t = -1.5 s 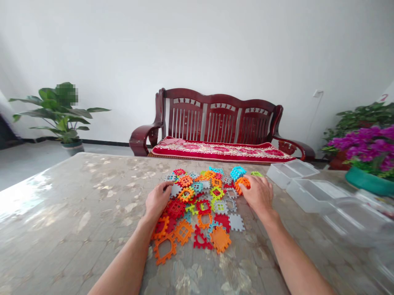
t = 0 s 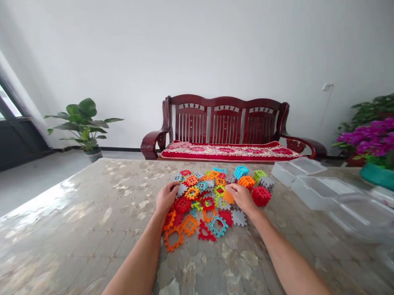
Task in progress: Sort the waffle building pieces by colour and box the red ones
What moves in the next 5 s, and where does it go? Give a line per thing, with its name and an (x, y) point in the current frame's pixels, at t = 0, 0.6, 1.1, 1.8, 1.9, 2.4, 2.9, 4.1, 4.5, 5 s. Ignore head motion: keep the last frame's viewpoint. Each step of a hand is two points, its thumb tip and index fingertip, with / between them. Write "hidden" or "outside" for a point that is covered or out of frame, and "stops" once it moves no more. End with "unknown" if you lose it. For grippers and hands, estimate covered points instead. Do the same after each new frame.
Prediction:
solid orange waffle piece: (229, 197) (223, 198) (233, 182) (244, 178) stops
green waffle piece with cut-out: (220, 191) (220, 191) (220, 191) (220, 191) (220, 191) (220, 191) (221, 191) (226, 183) (260, 165) (260, 170)
right hand: (227, 187)/(224, 189) (221, 204)/(224, 192) (233, 187)/(237, 180) (247, 180)/(247, 177) (242, 181)/(241, 179) (224, 193)/(225, 185) (228, 191)/(226, 190) (228, 189)/(228, 178) (259, 169)/(264, 164) (261, 173)/(264, 169)

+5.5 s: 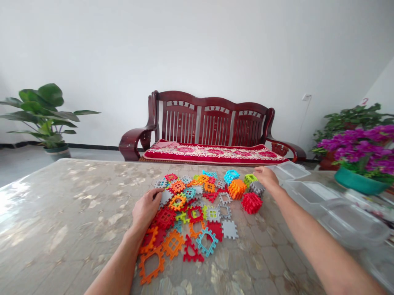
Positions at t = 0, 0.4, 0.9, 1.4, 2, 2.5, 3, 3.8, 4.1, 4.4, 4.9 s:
grey window-grid waffle piece: (213, 214) (213, 214) (214, 213) (218, 211) (219, 207) (263, 180) (259, 184) (257, 186) stops
solid green waffle piece: (206, 211) (206, 211) (206, 211) (206, 211) (206, 211) (206, 211) (206, 211) (209, 211) (211, 205) (217, 207) (216, 207)
right hand: (253, 173)/(252, 170) (217, 213)/(213, 201) (216, 216)/(209, 209) (232, 215)/(218, 205) (218, 213)/(214, 200) (259, 182)/(265, 176) (257, 181)/(262, 177) (211, 216)/(208, 203) (222, 205)/(212, 205) (230, 210)/(218, 202) (221, 213)/(216, 199)

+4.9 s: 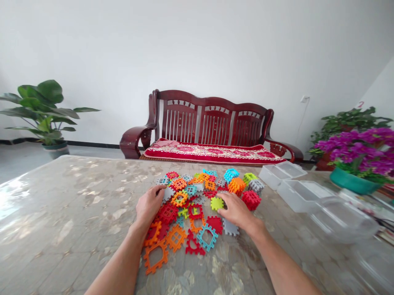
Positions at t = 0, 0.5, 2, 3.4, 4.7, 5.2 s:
solid green waffle piece: (217, 203) (245, 169) (251, 176) stops
red waffle piece with square hole: (195, 211) (195, 211) (195, 211) (216, 201) (252, 197) (253, 197)
right hand: (221, 209)/(216, 196) (243, 173)/(248, 166) (199, 214)/(198, 201) (219, 207)/(216, 194) (252, 199)/(259, 188) (241, 205)/(239, 199)

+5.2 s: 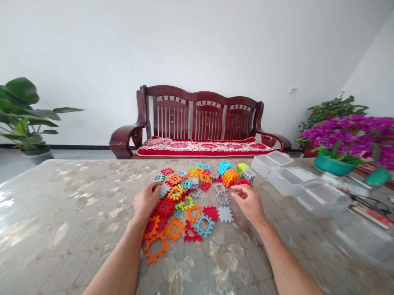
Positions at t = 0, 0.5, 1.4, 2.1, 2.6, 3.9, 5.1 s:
solid grey waffle piece: (225, 215) (225, 213) (226, 204) (223, 202) (223, 202) (248, 173) (248, 173)
right hand: (234, 193)/(232, 188) (229, 221)/(222, 208) (229, 210)/(226, 192) (226, 209)/(224, 196) (227, 208)/(223, 195) (226, 189)/(224, 183) (218, 203)/(216, 191)

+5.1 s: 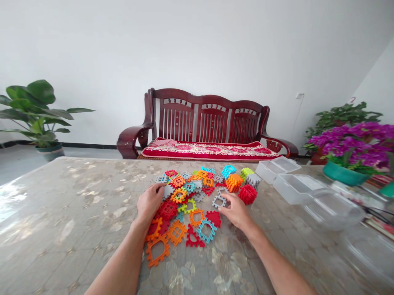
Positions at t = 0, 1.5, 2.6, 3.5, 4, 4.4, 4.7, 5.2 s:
grey waffle frame piece: (219, 202) (255, 177) (253, 179) hidden hidden hidden hidden hidden
grey waffle piece with arched hole: (223, 192) (223, 192) (221, 198) (254, 175) (254, 178) stops
light blue waffle frame piece: (206, 230) (206, 230) (206, 230) (206, 230) (206, 230) (201, 233) (205, 228) (214, 218)
red waffle piece with heart hole: (194, 238) (194, 238) (194, 238) (194, 238) (194, 238) (194, 238) (202, 219) (205, 218)
orange waffle piece with round hole: (196, 217) (196, 217) (196, 217) (196, 217) (196, 217) (193, 222) (198, 215) (205, 204)
orange waffle piece with arched hole: (158, 250) (158, 250) (158, 250) (158, 250) (158, 250) (158, 250) (158, 250) (170, 245)
right hand: (221, 208)/(219, 196) (256, 178)/(260, 171) (223, 202)/(222, 194) (256, 171)/(260, 166) (252, 175)/(256, 168) (188, 263)/(188, 219) (198, 226)/(195, 211) (172, 251)/(166, 247)

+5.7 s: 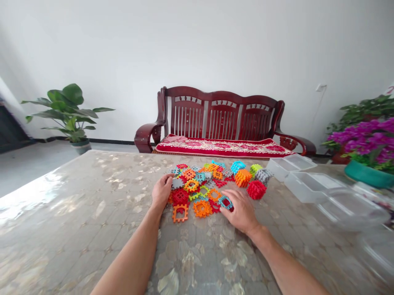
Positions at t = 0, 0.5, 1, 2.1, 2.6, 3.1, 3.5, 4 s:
light blue waffle frame piece: (226, 202) (228, 195) (229, 190) (226, 189) stops
solid red waffle piece: (226, 206) (226, 206) (226, 206) (235, 205) (237, 196) (234, 196) stops
right hand: (223, 207)/(221, 193) (228, 196)/(226, 194) (234, 190)/(232, 184) (233, 213)/(229, 192) (237, 192)/(233, 190) (232, 201)/(230, 190) (232, 200)/(229, 191) (234, 198)/(232, 188)

